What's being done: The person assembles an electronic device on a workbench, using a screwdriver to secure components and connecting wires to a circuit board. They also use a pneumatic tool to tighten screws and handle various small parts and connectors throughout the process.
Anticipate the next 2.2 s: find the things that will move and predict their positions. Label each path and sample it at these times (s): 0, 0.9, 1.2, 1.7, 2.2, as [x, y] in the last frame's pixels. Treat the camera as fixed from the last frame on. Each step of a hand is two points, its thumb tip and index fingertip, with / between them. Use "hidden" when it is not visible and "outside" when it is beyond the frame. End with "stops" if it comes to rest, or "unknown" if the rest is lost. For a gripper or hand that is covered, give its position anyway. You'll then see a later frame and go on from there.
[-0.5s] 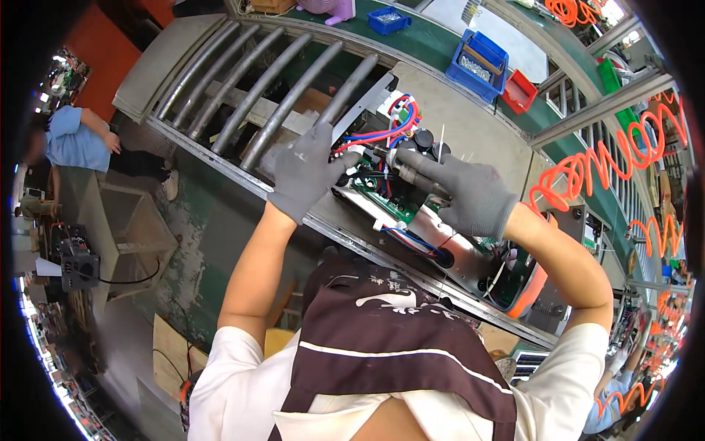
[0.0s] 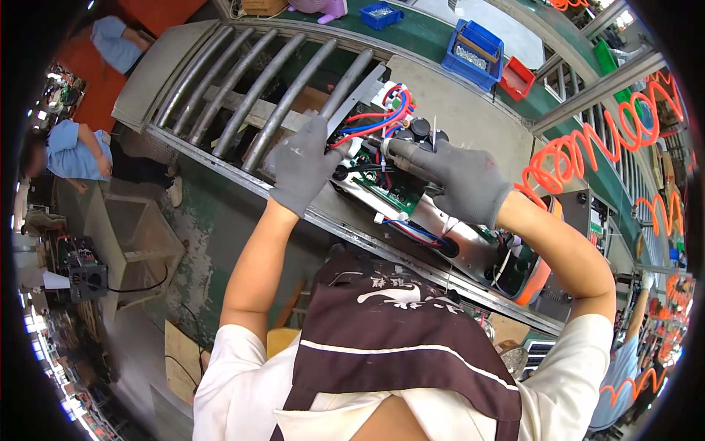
pneumatic screwdriver with orange coiled hose: [414, 161] [412, 170] [407, 174] [405, 182] [394, 191]
left hand: [343, 143]/[323, 132] [331, 149]/[317, 132] [330, 148]/[317, 132] [332, 151]/[322, 129] [325, 149]/[321, 123]
right hand: [442, 193]/[398, 146] [443, 191]/[389, 157] [435, 198]/[386, 160] [431, 213]/[391, 171] [418, 220]/[380, 178]

